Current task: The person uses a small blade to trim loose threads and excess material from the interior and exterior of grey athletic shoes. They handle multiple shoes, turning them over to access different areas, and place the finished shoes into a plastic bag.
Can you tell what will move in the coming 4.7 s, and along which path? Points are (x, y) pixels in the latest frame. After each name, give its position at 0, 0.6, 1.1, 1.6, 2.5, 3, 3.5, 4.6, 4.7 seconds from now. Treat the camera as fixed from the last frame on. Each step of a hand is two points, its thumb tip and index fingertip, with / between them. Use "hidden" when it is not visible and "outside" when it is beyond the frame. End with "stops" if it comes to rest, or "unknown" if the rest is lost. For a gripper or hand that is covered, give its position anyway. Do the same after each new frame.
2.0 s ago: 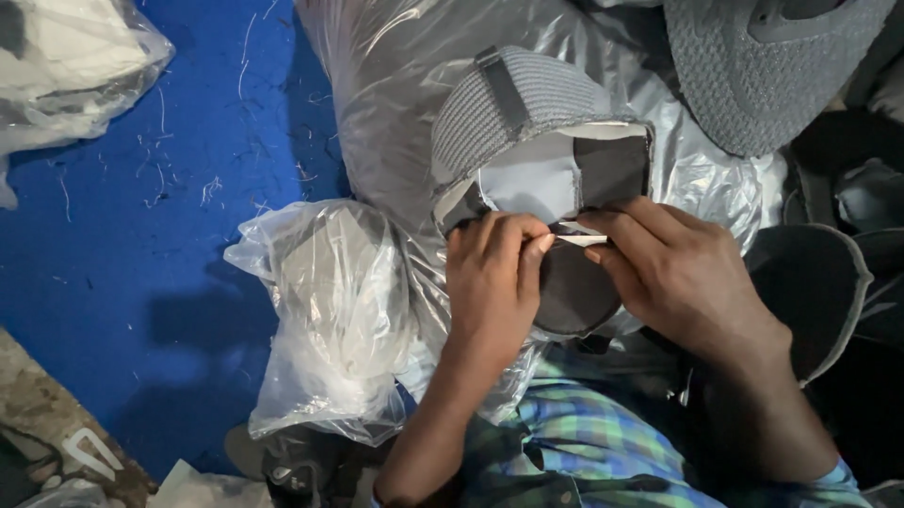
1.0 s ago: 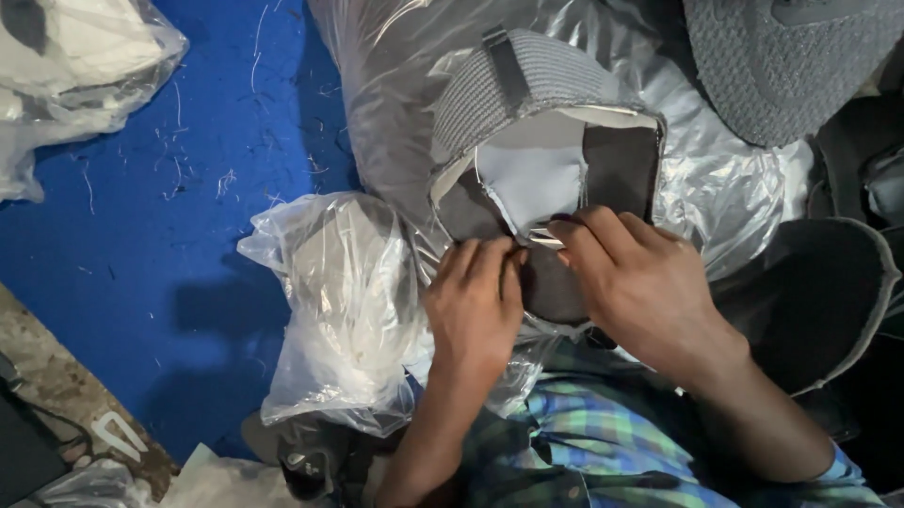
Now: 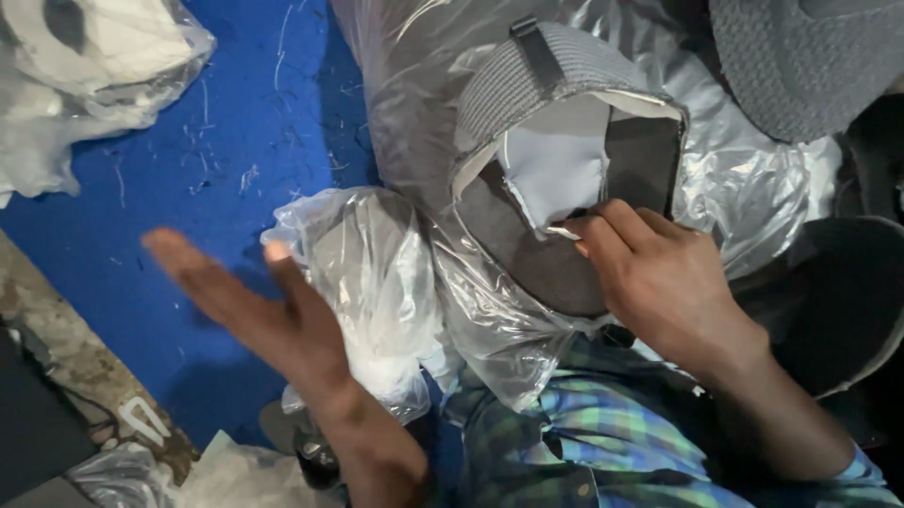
grey knit shoe upper: (568, 158) (568, 149) (557, 162) (562, 152) (565, 153) (565, 150) (549, 161) (563, 159) (559, 157)
green-handled thread snips: (571, 231) (555, 220) (548, 219) (480, 228) (678, 174) (675, 220) (604, 290) (571, 197) (564, 180)
left hand: (275, 245)/(212, 226) (446, 208)/(447, 188) (447, 219)/(436, 214) (446, 233)/(439, 241) (482, 210)/(463, 160) (469, 188)/(463, 148) (458, 190)/(462, 164) (500, 146)/(480, 116) (498, 145)/(482, 122)
right hand: (586, 252)/(578, 229) (550, 240)/(554, 197) (543, 239)/(546, 195) (482, 242)/(486, 214) (622, 174)/(629, 106) (628, 233)/(608, 189) (591, 307)/(569, 282) (539, 239)/(563, 155) (547, 207)/(563, 125)

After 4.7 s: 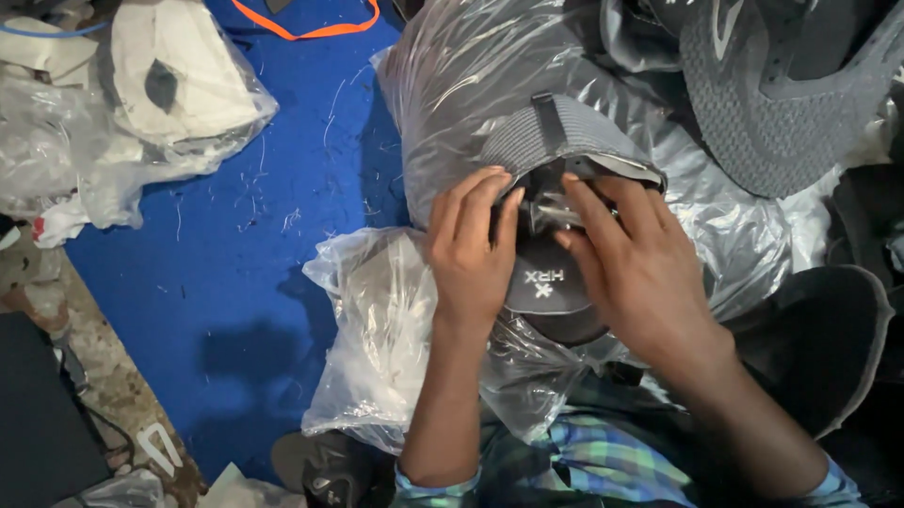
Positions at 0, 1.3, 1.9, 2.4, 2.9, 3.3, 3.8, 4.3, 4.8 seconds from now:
grey knit shoe upper: (568, 205) (552, 214) (541, 283) (525, 287) (526, 283) (375, 194) hidden hidden hidden
grey knit shoe upper: (788, 78) (788, 78) (788, 78) (788, 78) (788, 78) (788, 78) (747, 112) (497, 266) (523, 258)
green-handled thread snips: (572, 223) (717, 194) (704, 239) (627, 266) (672, 256) (674, 247) (744, 196) (606, 377) (724, 213)
left hand: (518, 196)/(504, 177) (432, 234)/(383, 206) (516, 260)/(505, 215) (461, 310)/(471, 278) (457, 269)/(461, 243) (392, 260)/(387, 242) (824, 500)/(838, 459) (610, 326)/(592, 274) (541, 310)/(545, 299)
right hand: (559, 245)/(569, 179) (657, 188)/(715, 130) (723, 187)/(658, 182) (585, 286)/(589, 208) (630, 250)/(607, 223) (647, 225)/(631, 202) (710, 183)/(722, 158) (539, 354)/(535, 321) (664, 217)/(672, 164)

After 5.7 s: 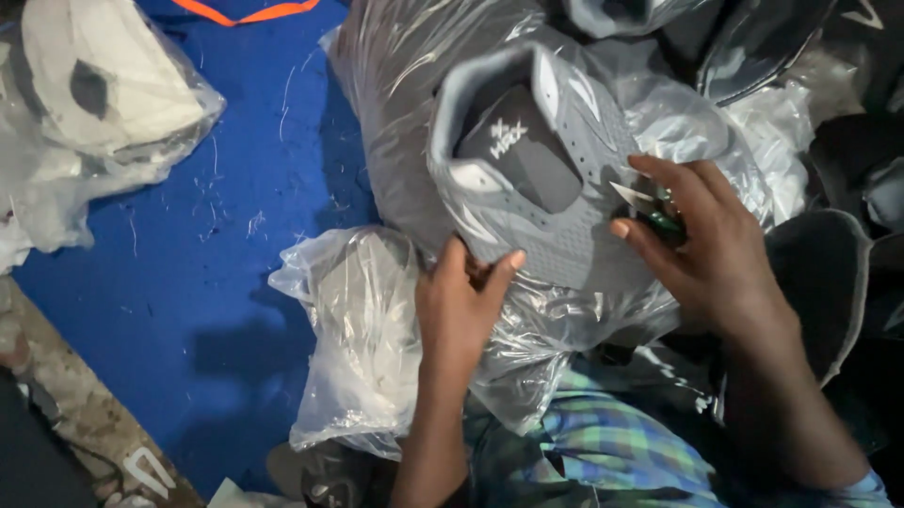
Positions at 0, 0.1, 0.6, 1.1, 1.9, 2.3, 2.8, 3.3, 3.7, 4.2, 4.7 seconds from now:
grey knit shoe upper: (537, 167) (544, 174) (537, 183) (532, 179) stops
green-handled thread snips: (653, 209) (663, 199) (648, 233) (597, 224) (595, 220) (566, 243) (558, 242) (563, 234) (578, 227) (588, 219) (587, 217)
left hand: (523, 258)/(475, 270) (521, 272)/(482, 286) (575, 238)/(592, 205) (551, 223)/(546, 218) (537, 252)/(530, 247) (525, 258)/(524, 225) (529, 256)/(529, 242) (599, 367)/(604, 371) (503, 284)/(501, 277) (465, 268)/(466, 265) (362, 278)/(323, 266)
right hand: (616, 230)/(627, 162) (620, 213)/(644, 154) (612, 237)/(625, 224) (601, 248)/(601, 208) (601, 235)/(598, 209) (579, 265)/(572, 232) (571, 261)/(566, 233) (579, 250)/(573, 230) (576, 246)/(576, 212) (586, 237)/(587, 206) (582, 239)/(589, 205)

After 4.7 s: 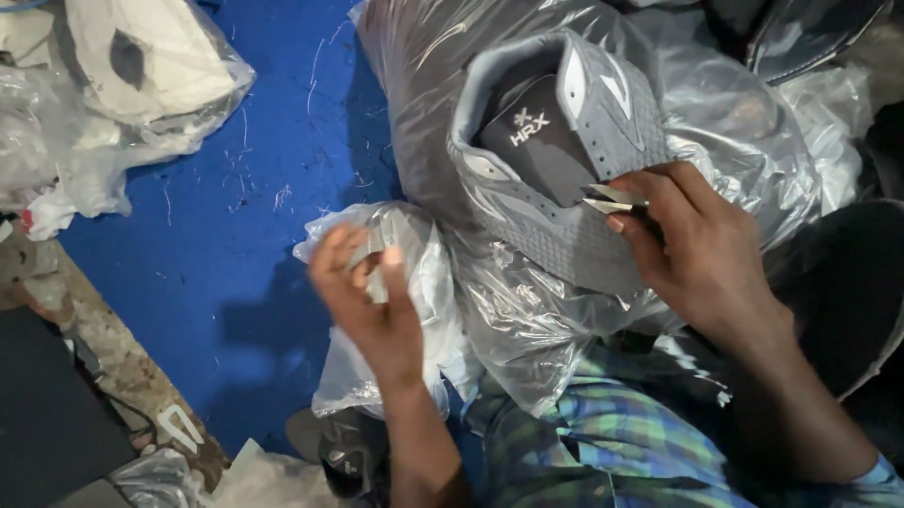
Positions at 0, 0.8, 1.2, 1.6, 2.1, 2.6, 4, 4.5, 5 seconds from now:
grey knit shoe upper: (558, 158) (557, 138) (558, 141) (549, 159) (539, 181) (537, 189) (517, 198) (513, 198) (510, 201)
green-handled thread snips: (619, 202) (531, 172) (533, 171) (689, 160) (686, 189) (688, 198) (616, 218) (665, 195) (665, 218)
left hand: (384, 253)/(346, 240) (481, 164)/(471, 130) (482, 165)/(475, 132) (515, 186)/(459, 136) (478, 175)/(435, 144) (560, 191)/(477, 128) (529, 218)/(469, 192) (514, 216)/(452, 197) (520, 211)/(431, 178)
right hand: (612, 224)/(622, 189) (523, 191)/(538, 152) (529, 182)/(542, 159) (618, 161)/(652, 137) (631, 195)/(646, 176) (668, 198)/(660, 181) (597, 217)/(591, 198) (677, 160)/(652, 138) (606, 228)/(611, 225)

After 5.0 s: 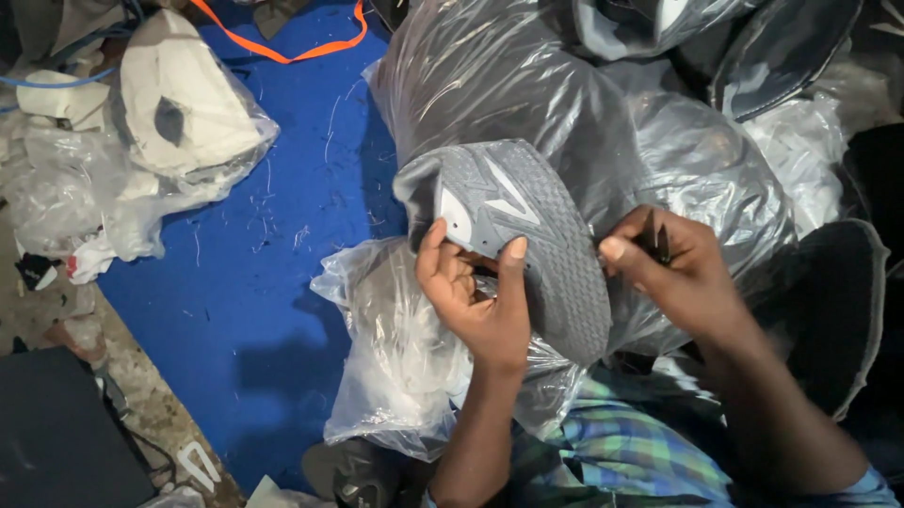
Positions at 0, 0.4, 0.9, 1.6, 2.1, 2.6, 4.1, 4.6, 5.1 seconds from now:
grey knit shoe upper: (511, 237) (498, 236) (482, 240) (544, 233) (594, 227) (589, 219) (593, 212) (596, 210) (592, 203)
green-handled thread snips: (657, 247) (607, 255) (586, 256) (691, 219) (766, 208) hidden (648, 254) (655, 256) (621, 265)
left hand: (520, 245)/(439, 220) (506, 244)/(425, 224) (492, 257)/(404, 258) (472, 204)/(483, 218) (429, 215)/(384, 185) (603, 290)/(626, 254) (607, 244)/(605, 240) (593, 246)/(590, 242) (590, 262)/(589, 255)
right hand: (603, 259)/(608, 256) (614, 248)/(579, 228) (585, 268)/(580, 247) (627, 238)/(657, 162) (702, 187)/(741, 160) (758, 230)/(740, 164) (646, 278)/(669, 254) (645, 270)/(670, 247) (614, 281)/(643, 270)

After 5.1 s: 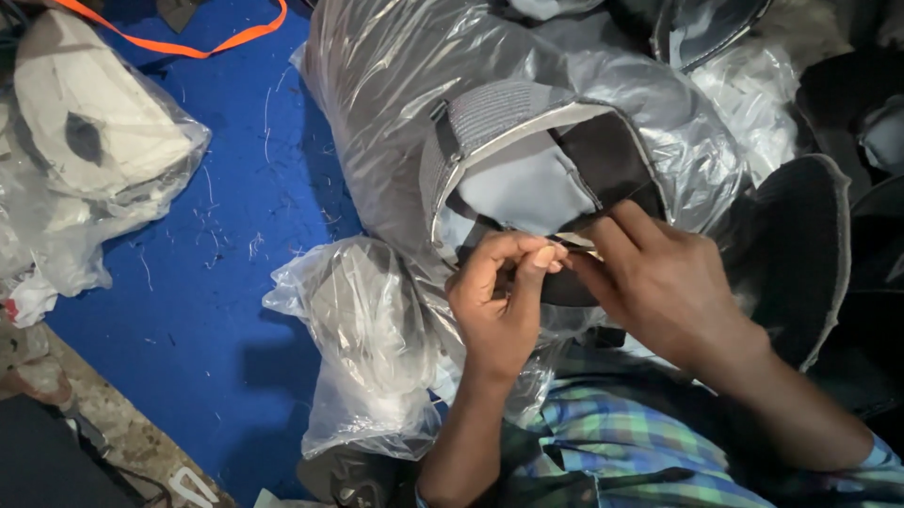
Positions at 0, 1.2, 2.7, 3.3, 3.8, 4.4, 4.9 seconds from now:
grey knit shoe upper: (540, 186) (537, 187) (549, 179) (549, 188) (547, 185) (552, 186) (561, 206)
green-handled thread snips: (579, 247) (590, 245) (666, 223) (555, 232) (556, 237) (553, 234) (699, 189)
left hand: (544, 251)/(542, 243) (524, 356)/(524, 331) (465, 234)/(429, 189) (501, 189)/(490, 182) (511, 200)/(516, 196) (515, 205)/(520, 199) (511, 331)/(541, 303)
right hand: (574, 265)/(601, 249) (582, 258)/(599, 238) (638, 219)/(660, 138) (545, 256)/(551, 214) (541, 247)/(553, 214) (556, 248)/(567, 229) (663, 191)/(660, 148)

